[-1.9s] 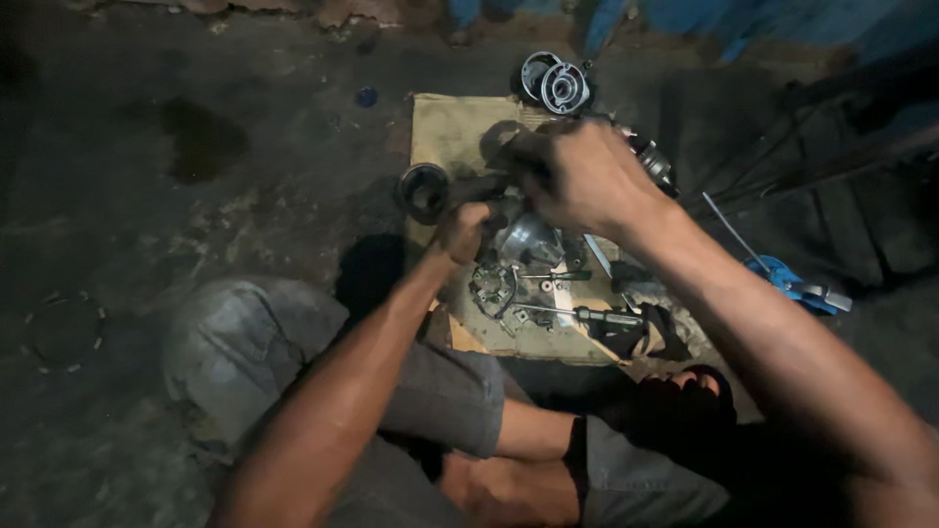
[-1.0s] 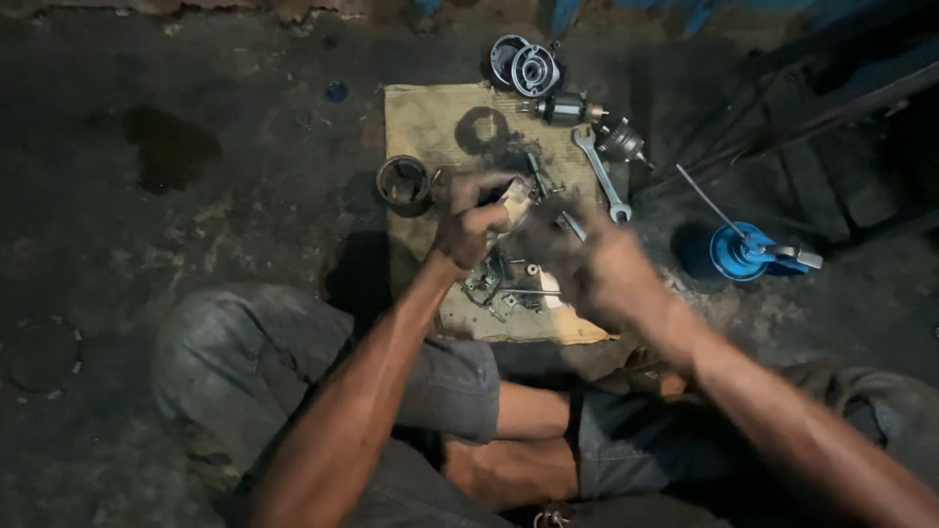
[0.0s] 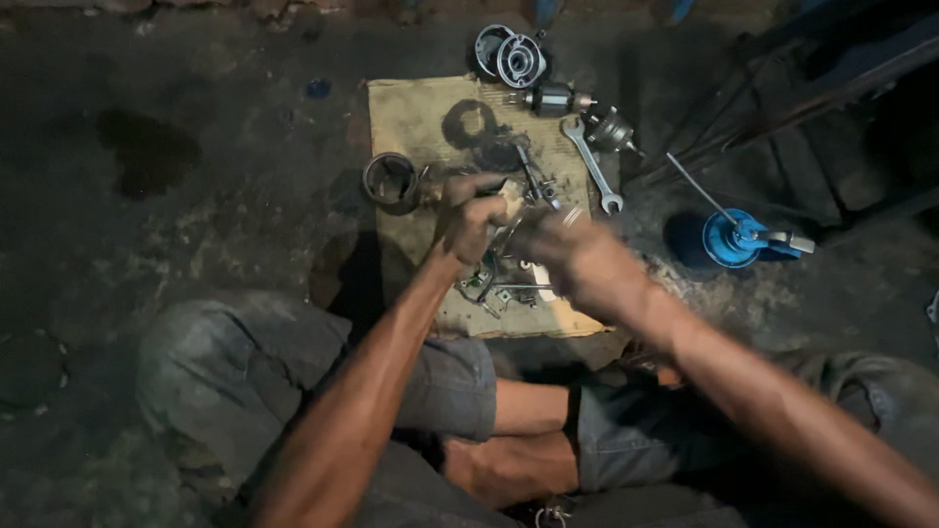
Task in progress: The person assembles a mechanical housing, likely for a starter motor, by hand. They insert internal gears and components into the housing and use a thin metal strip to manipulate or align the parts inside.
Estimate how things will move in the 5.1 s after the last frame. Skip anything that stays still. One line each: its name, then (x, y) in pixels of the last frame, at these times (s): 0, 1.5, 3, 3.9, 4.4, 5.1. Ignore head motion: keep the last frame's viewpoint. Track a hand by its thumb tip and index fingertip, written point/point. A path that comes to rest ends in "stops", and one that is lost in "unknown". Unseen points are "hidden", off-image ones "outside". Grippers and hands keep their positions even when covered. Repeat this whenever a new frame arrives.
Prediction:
small dark piece of sandpaper: (531, 235) (530, 215) (522, 228) (531, 214) (545, 198) (524, 215)
left hand: (501, 209)/(513, 205) (510, 199)/(513, 212) (498, 193)/(495, 196) (513, 189)/(512, 196) (520, 201)/(517, 184) (508, 193)/(501, 196)
right hand: (549, 267)/(524, 241) (538, 204)/(549, 200) (537, 211)/(543, 205) (533, 191)/(544, 194) (540, 182)/(550, 191) (531, 203)/(542, 200)

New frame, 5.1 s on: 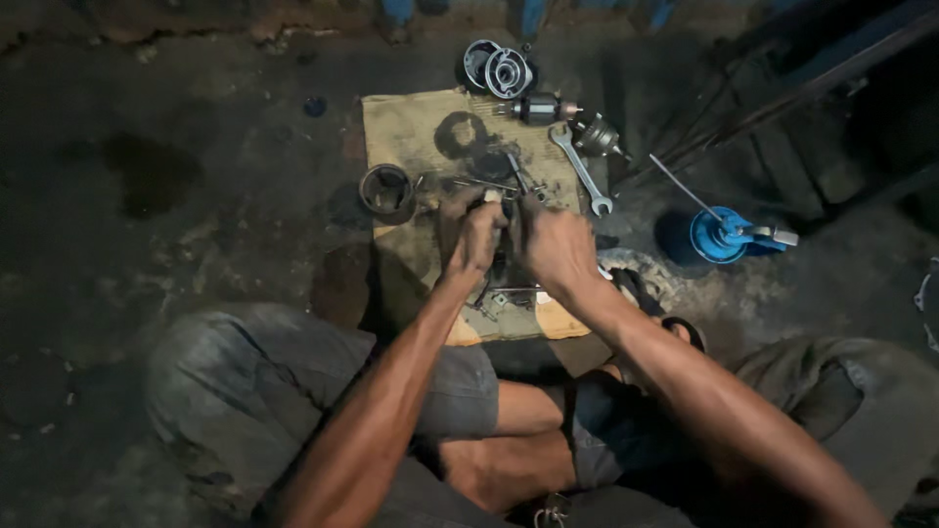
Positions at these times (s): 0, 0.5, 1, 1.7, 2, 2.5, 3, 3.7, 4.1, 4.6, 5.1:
silver starter motor nose housing: (502, 223) (504, 228) (538, 229) (536, 220) (526, 236) (516, 244) (525, 245) (522, 234) (509, 223) (514, 220) (528, 229)
small dark piece of sandpaper: (516, 227) (523, 231) (551, 197) (549, 208) (548, 213) (533, 227) (541, 220) (539, 216) (523, 228) (529, 221) (577, 196)
left hand: (500, 207)/(493, 210) (501, 215)/(500, 211) (531, 203)/(530, 199) (526, 187)/(513, 183) (525, 199)/(512, 190) (512, 227)/(510, 226) (523, 232)/(518, 214) (521, 225)/(519, 207) (509, 218)/(502, 216) (511, 215)/(511, 214) (497, 233)/(518, 190)
right hand: (523, 216)/(533, 213) (527, 210)/(539, 215) (548, 178)/(550, 194) (540, 187)/(541, 180) (531, 203)/(540, 206) (528, 208)/(540, 217) (537, 205)/(544, 217) (530, 201)/(542, 213) (531, 217)/(539, 219) (531, 213)/(544, 217) (580, 194)/(589, 204)

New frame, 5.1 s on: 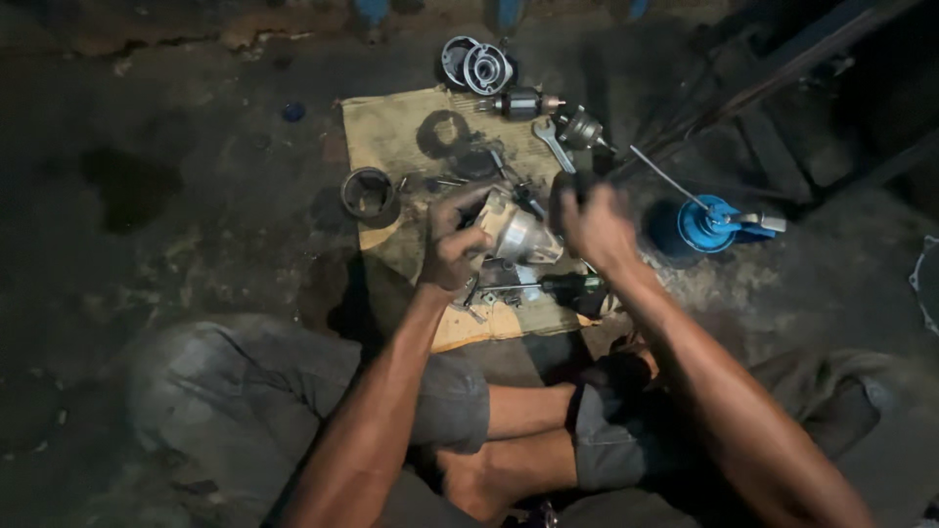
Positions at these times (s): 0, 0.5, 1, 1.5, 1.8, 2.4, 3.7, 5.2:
silver starter motor nose housing: (515, 232) (505, 231) (513, 245) (512, 245) (497, 225) (511, 251) (495, 235) (478, 241)
small dark piece of sandpaper: (565, 195) (535, 218) (531, 229) (527, 226) (512, 231) (523, 225) (520, 219) hidden
left hand: (483, 237)/(504, 192) (489, 216)/(490, 204) (510, 224)/(503, 203) (508, 228)/(505, 219) (494, 218)/(496, 216) (508, 230)/(493, 226) (481, 217)/(479, 215) (471, 210)/(474, 220)
right hand: (568, 193)/(578, 202) (538, 196)/(543, 213) (520, 206)/(529, 218) (519, 213)/(529, 217) (520, 209)/(528, 219) (514, 211)/(526, 218) (510, 215)/(526, 208) (514, 274)/(488, 204)

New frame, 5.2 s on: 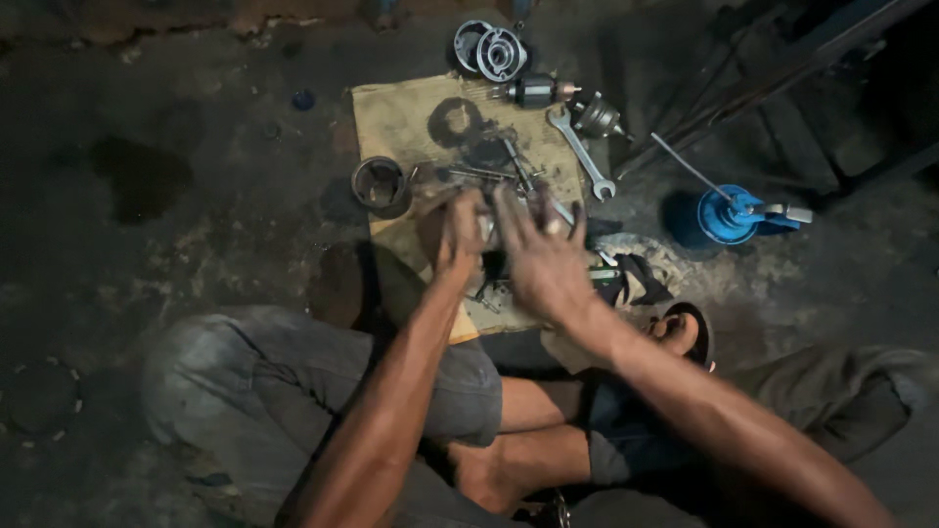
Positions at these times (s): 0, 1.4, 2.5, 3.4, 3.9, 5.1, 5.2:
silver starter motor nose housing: (489, 232) (493, 243) (498, 245) (508, 248) (501, 237) (513, 232) (514, 234)
small dark piece of sandpaper: hidden (511, 248) (523, 230) hidden hidden hidden hidden
left hand: (481, 199)/(484, 210) (488, 208)/(495, 213) (487, 201)/(489, 208) (503, 201)/(502, 210) (489, 188)/(484, 195) (506, 216)/(498, 197) (511, 216)/(507, 209)
right hand: (525, 266)/(499, 194) (518, 268)/(512, 245) (512, 242)/(514, 228) (530, 286)/(528, 222) (540, 257)/(510, 184) (535, 290)/(543, 168) (530, 291)/(531, 177)

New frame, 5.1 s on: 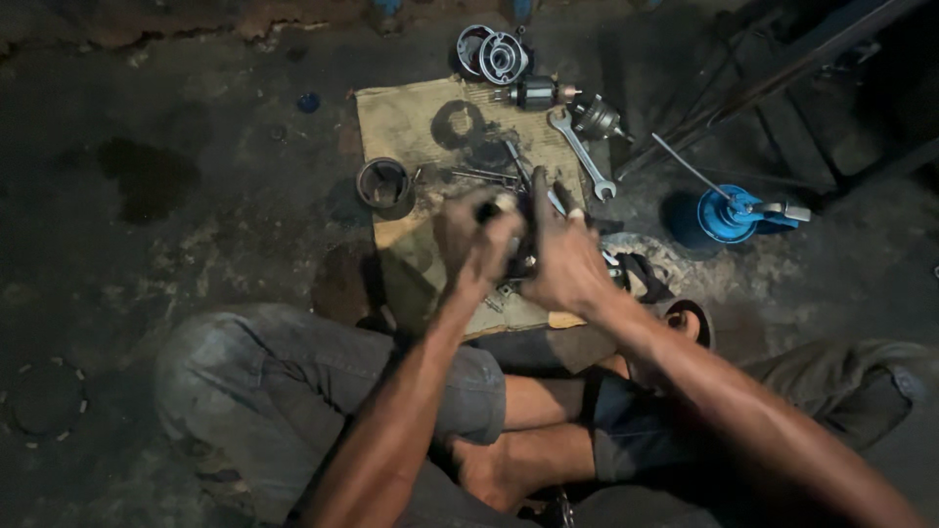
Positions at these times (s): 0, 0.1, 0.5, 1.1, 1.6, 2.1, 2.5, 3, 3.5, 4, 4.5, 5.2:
small dark piece of sandpaper: hidden hidden hidden (558, 200) (538, 203) (527, 216) (528, 219) (528, 221) (555, 211) (531, 226) hidden hidden
left hand: (511, 219)/(503, 200) (517, 218)/(512, 212) (508, 211)/(496, 201) (464, 218)/(494, 174) (470, 216)/(504, 170) (509, 183)/(516, 199) (506, 194)/(515, 190) (514, 198)/(516, 190) (515, 195)/(518, 188) (516, 193)/(516, 186) (527, 209)/(522, 197) (520, 204)/(511, 179)
right hand: (540, 292)/(547, 172) (535, 293)/(536, 181) (540, 290)/(532, 196) (527, 265)/(536, 193) (521, 261)/(525, 187) (524, 268)/(518, 236) (527, 242)/(521, 220) (527, 234)/(531, 227) (537, 207)/(537, 209) (529, 227)/(534, 184) (543, 295)/(544, 191) (547, 270)/(541, 197)

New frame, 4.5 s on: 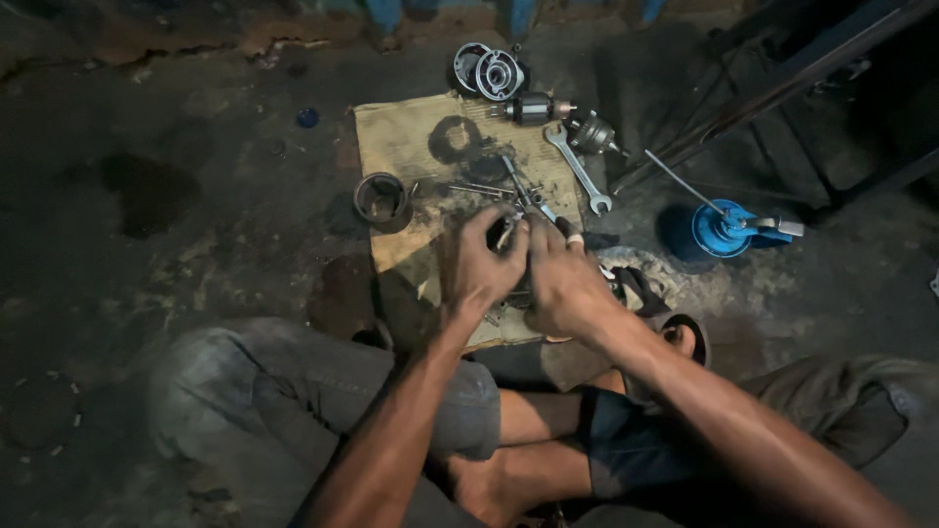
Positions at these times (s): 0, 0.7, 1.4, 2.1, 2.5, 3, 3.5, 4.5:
silver starter motor nose housing: (515, 246) (507, 250) (514, 255) (517, 241) (509, 252) (499, 258) (502, 265) (513, 250)
small dark piece of sandpaper: hidden hidden hidden (549, 230) (528, 238) (517, 248) (525, 261) (552, 223)
left hand: (521, 226)/(515, 214) (514, 221)/(504, 196) (519, 238)/(526, 220) (498, 222)/(506, 200) (486, 209)/(501, 208) (498, 220)/(513, 233) (513, 227)/(511, 239) (491, 210)/(506, 221)
right hand: (538, 310)/(537, 208) (542, 285)/(534, 214) (557, 311)/(551, 220) (541, 284)/(538, 229) (506, 280)/(518, 210) (522, 292)/(512, 250) (518, 300)/(519, 289) (559, 229)/(542, 211)

